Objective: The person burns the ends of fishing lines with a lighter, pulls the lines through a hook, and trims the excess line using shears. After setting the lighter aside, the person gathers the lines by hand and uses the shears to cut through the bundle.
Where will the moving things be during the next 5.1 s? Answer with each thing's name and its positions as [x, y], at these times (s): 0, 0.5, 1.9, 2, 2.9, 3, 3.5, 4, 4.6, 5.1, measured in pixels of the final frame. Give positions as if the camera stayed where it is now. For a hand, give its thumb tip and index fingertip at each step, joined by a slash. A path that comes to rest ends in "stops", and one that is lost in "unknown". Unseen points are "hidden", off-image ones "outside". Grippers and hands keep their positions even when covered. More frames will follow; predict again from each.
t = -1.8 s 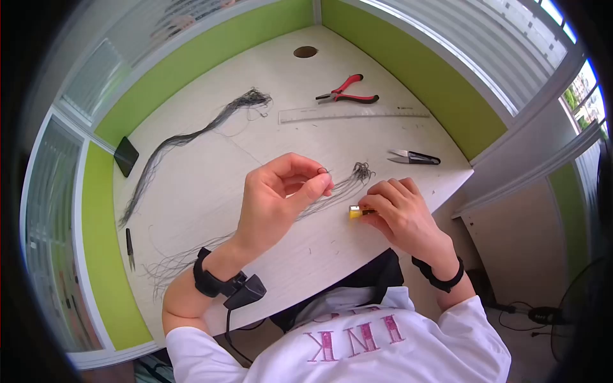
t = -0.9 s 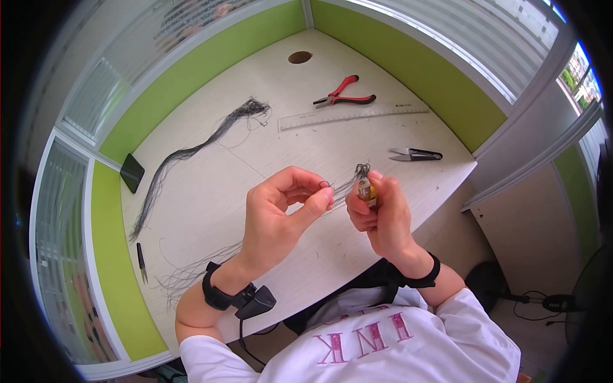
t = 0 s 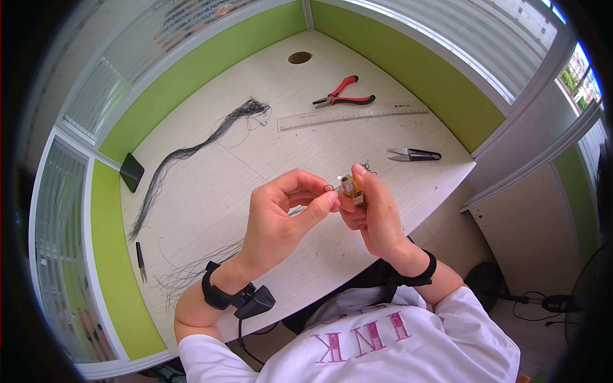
yellow lighter: [352, 189] [373, 175] [359, 198] [356, 200] [368, 185] stops
right hand: [358, 167]/[352, 205] [345, 189]/[343, 182] [369, 171]/[359, 216] [364, 173]/[354, 218] [351, 190]/[343, 187] [348, 195]/[342, 192] [349, 193]/[344, 192] [351, 193]/[349, 189] stops

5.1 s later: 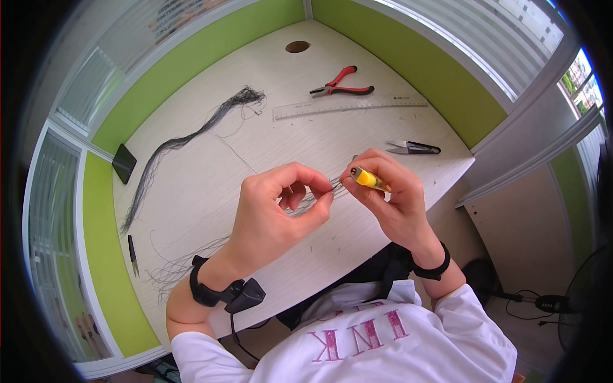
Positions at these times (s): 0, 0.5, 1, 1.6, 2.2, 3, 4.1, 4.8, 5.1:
yellow lighter: [369, 179] [377, 168] [367, 180] [362, 186] [359, 188] [366, 180] [364, 179] [368, 177] [365, 180]
fishing hook with line: [338, 185] [343, 180] [335, 182] [333, 184] [331, 186] [338, 182] [331, 177] [336, 173] [326, 164]
left hand: [328, 200]/[327, 189] [313, 195]/[306, 195] [322, 195]/[324, 187] [322, 194]/[323, 187] [321, 195]/[320, 190] [308, 179]/[308, 178] [327, 186]/[328, 182] [326, 184]/[332, 179] [318, 173]/[321, 169]
right hand: [350, 189]/[345, 177] [351, 179]/[346, 174] [344, 186]/[341, 178] [344, 191]/[340, 178] [341, 194]/[338, 180] [349, 189]/[343, 177] [339, 188]/[336, 175] [342, 184]/[342, 178] [367, 168]/[354, 199]

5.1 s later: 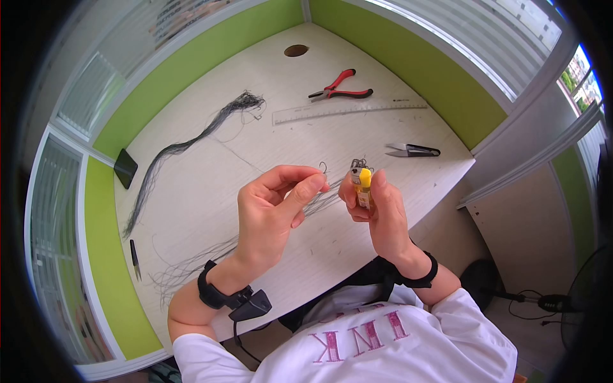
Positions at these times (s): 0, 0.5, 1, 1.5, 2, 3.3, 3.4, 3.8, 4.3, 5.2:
yellow lighter: [363, 185] [357, 191] [357, 193] [368, 179] [368, 177] [362, 201] [360, 201] [366, 197] [376, 208] [361, 219]
fishing hook with line: [324, 169] [327, 172] [329, 173] [331, 175] [333, 177] [337, 181] [337, 181] [340, 184] [336, 180] [339, 186]
left hand: [316, 178]/[319, 174] [318, 180]/[319, 176] [320, 183]/[323, 178] [321, 189]/[324, 179] [321, 190]/[328, 184] [324, 191]/[331, 187] [325, 191]/[332, 187] [328, 191]/[335, 189] [318, 184]/[328, 189] [329, 191]/[334, 192]
right hand: [365, 172]/[352, 203] [364, 164]/[360, 210] [362, 166]/[358, 210] [343, 184]/[341, 170] [347, 187]/[344, 173] [336, 198]/[348, 180] [335, 199]/[348, 181] [345, 199]/[349, 183] [353, 193]/[356, 179] [347, 201]/[349, 185]

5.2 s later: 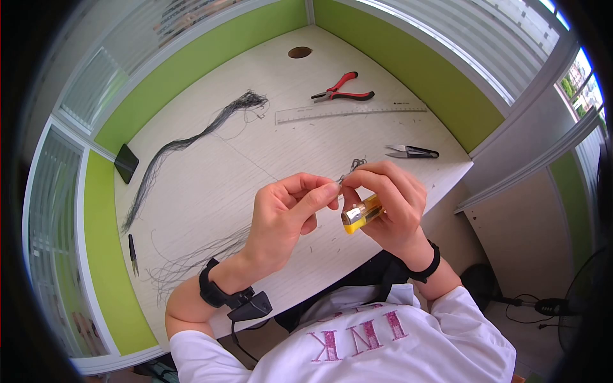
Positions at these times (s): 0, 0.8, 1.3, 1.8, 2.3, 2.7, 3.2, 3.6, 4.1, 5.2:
yellow lighter: [362, 214] [377, 186] [373, 188] [378, 184] [372, 183] [375, 186] [364, 194] [363, 189] [379, 189] [358, 214]
left hand: [331, 187]/[336, 188] [333, 189]/[334, 185] [327, 195]/[326, 190] [333, 194]/[334, 186] [326, 192]/[322, 189] [325, 183]/[324, 182] stops
right hand: [348, 197]/[351, 181] [352, 188]/[347, 177] [349, 195]/[345, 181] [354, 181]/[349, 169] [339, 185]/[338, 181] [347, 186]/[346, 171] [347, 188]/[341, 174] [335, 183]/[341, 175] [336, 189]/[339, 176] [348, 193]/[342, 174]

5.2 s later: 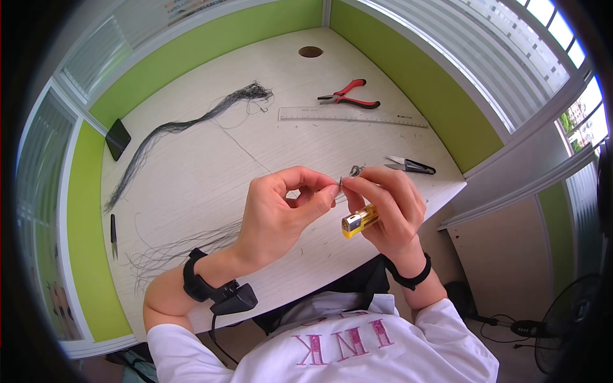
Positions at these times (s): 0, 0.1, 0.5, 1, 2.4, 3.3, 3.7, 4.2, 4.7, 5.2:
yellow lighter: [360, 220] [360, 221] [364, 220] [388, 190] [388, 185] [389, 188] [390, 192] [382, 203] stops
right hand: [351, 199]/[350, 178] [352, 200]/[351, 180] [348, 199]/[351, 185] stops

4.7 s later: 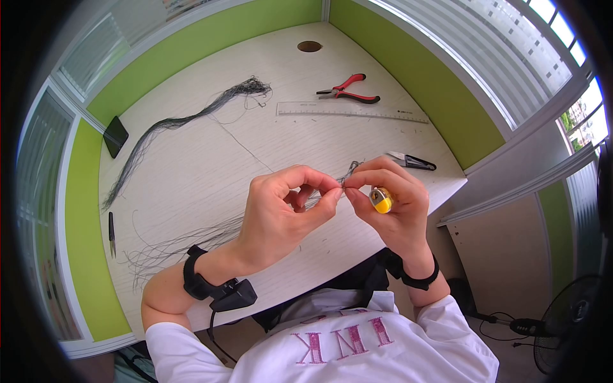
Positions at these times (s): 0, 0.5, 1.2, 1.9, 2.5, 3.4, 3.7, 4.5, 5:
yellow lighter: [382, 200] [383, 198] [382, 195] [382, 191] [373, 191] [377, 183] [378, 182] [362, 175] [368, 165]
right hand: [347, 197]/[349, 185] [346, 196]/[348, 185] [348, 194]/[350, 185] [355, 194]/[353, 181] [348, 196]/[347, 185] [352, 182]/[353, 185] [356, 183]/[355, 181] [351, 181]/[360, 182] [356, 171]/[364, 176]

